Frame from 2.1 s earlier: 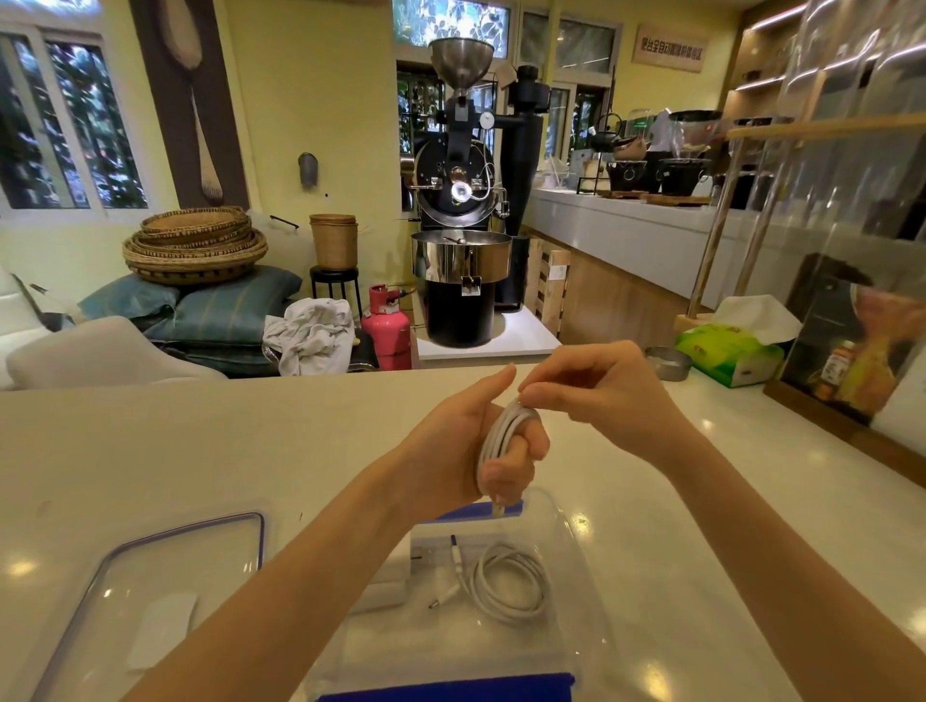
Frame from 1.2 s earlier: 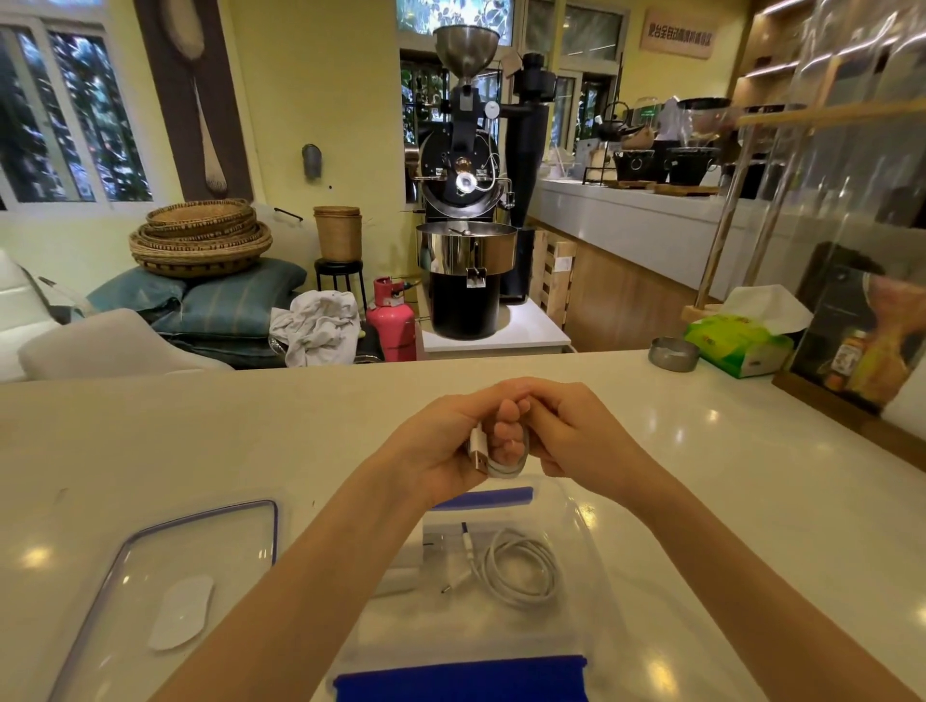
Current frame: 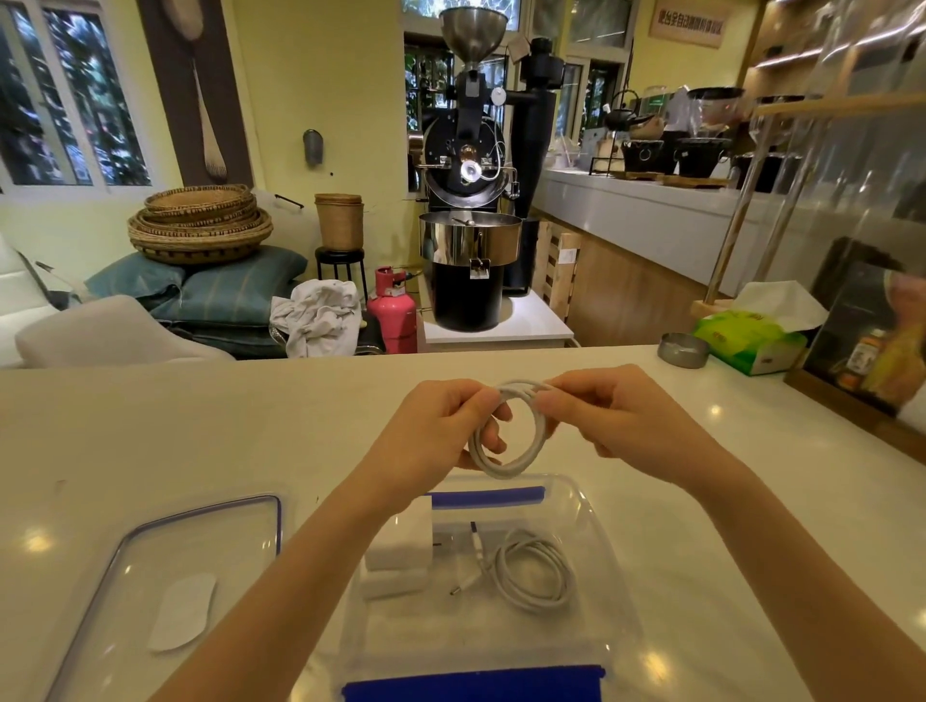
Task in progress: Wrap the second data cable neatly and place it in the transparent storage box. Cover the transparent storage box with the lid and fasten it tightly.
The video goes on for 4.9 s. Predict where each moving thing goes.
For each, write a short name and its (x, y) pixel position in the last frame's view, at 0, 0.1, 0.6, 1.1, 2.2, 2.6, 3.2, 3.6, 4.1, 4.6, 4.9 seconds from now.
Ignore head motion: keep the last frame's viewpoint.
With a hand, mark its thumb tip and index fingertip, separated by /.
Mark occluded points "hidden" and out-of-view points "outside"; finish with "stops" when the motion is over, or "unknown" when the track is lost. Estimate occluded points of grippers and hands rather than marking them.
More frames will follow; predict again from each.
white coiled data cable: (506, 430) (503, 433) (505, 433) (511, 417) (509, 390) (493, 398) (476, 526) (453, 596) (444, 613) stops
left hand: (495, 387)/(517, 419) (494, 391)/(513, 423) (496, 391)/(521, 421) (491, 375)/(521, 399) (478, 360)/(512, 378) (465, 361)/(496, 391) (456, 496)/(465, 528) (437, 580)/(410, 613) (410, 585)/(411, 580) (406, 552)/(408, 566) (298, 523)/(325, 517)
right hand: (533, 389)/(516, 405) (552, 395)/(542, 425) (521, 413)/(497, 416) (517, 392)/(514, 370) (550, 405)/(519, 405) (557, 432)/(541, 437) (485, 505)/(481, 501) (462, 584)/(464, 582) (440, 598)/(445, 593) (433, 536)/(444, 546) (350, 483)/(352, 496)

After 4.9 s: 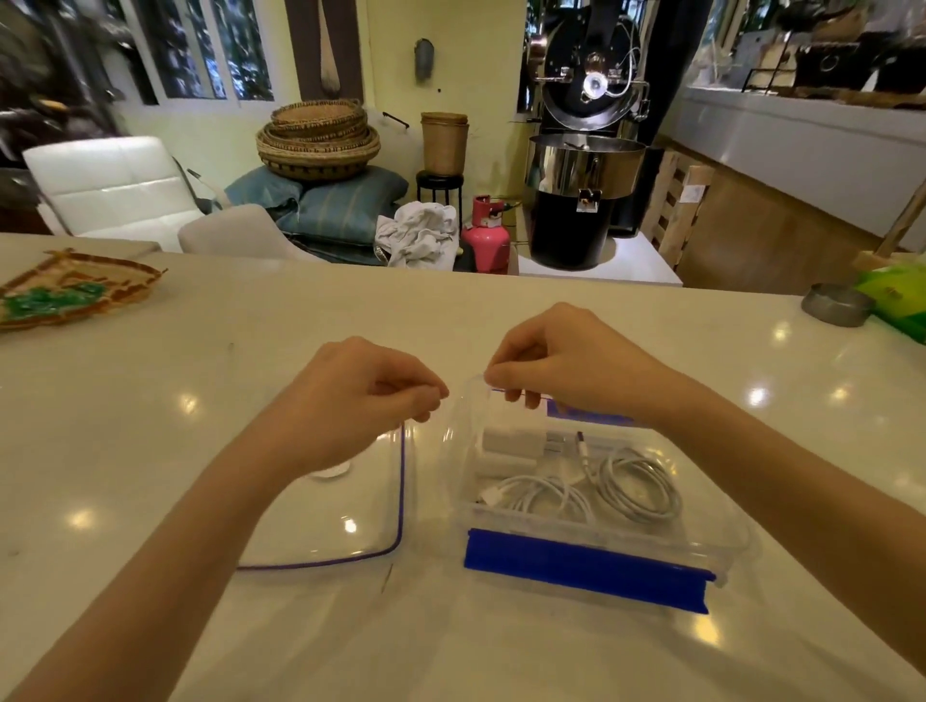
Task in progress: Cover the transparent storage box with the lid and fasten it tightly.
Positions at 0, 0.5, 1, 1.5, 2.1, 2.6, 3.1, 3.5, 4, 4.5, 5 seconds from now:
transparent lid with blue rim: (330, 481) (328, 464) (332, 449) (407, 297) (613, 402) (595, 447) (588, 449) stops
left hand: (440, 391)/(461, 391) (271, 455)/(256, 419) (249, 461)/(255, 449) (339, 304)/(335, 247) (596, 475)/(640, 447) (602, 544)/(616, 541) (587, 541)/(592, 527) (587, 586)/(600, 514) (591, 396)/(593, 392) (572, 366)/(551, 386) (576, 368)/(564, 363)
right hand: (483, 368)/(482, 380) (393, 376)/(402, 368) (414, 368)/(413, 369) (504, 263)/(505, 256) (695, 363)/(693, 354) (696, 407)/(696, 377) (692, 413)/(691, 385) (628, 379)/(619, 371) (591, 390)/(585, 389) (596, 385)/(583, 375) (599, 384)/(589, 367)

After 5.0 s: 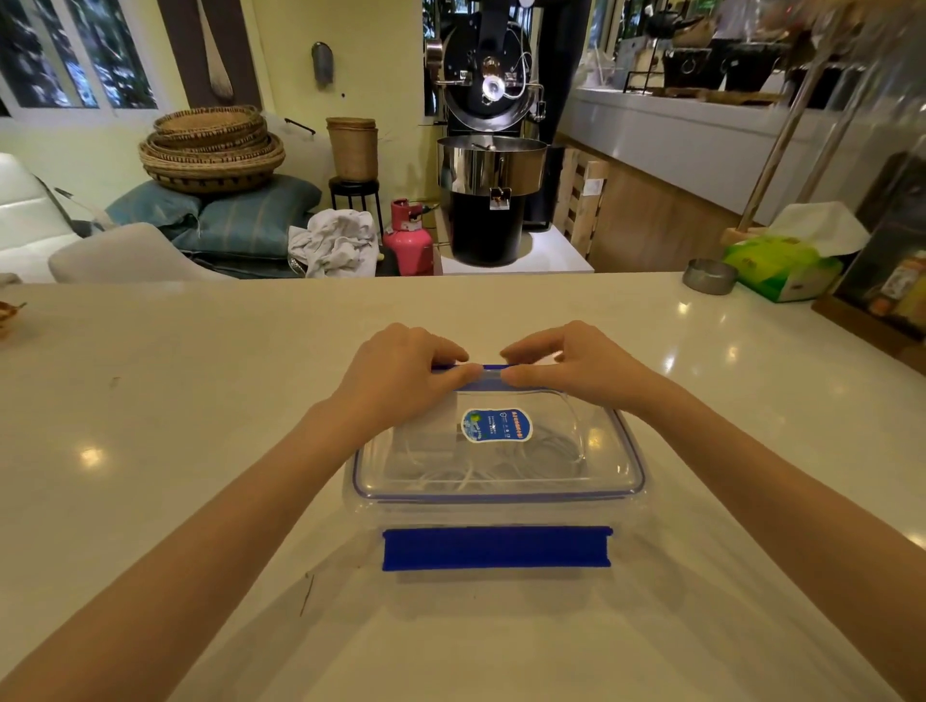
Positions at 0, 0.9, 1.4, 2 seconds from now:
left hand: (479, 359)/(471, 356) (468, 540)/(478, 476) (477, 529)/(486, 482) (479, 525)/(489, 487)
right hand: (502, 372)/(495, 356) (532, 539)/(528, 479) (542, 520)/(524, 481) (546, 511)/(525, 482)

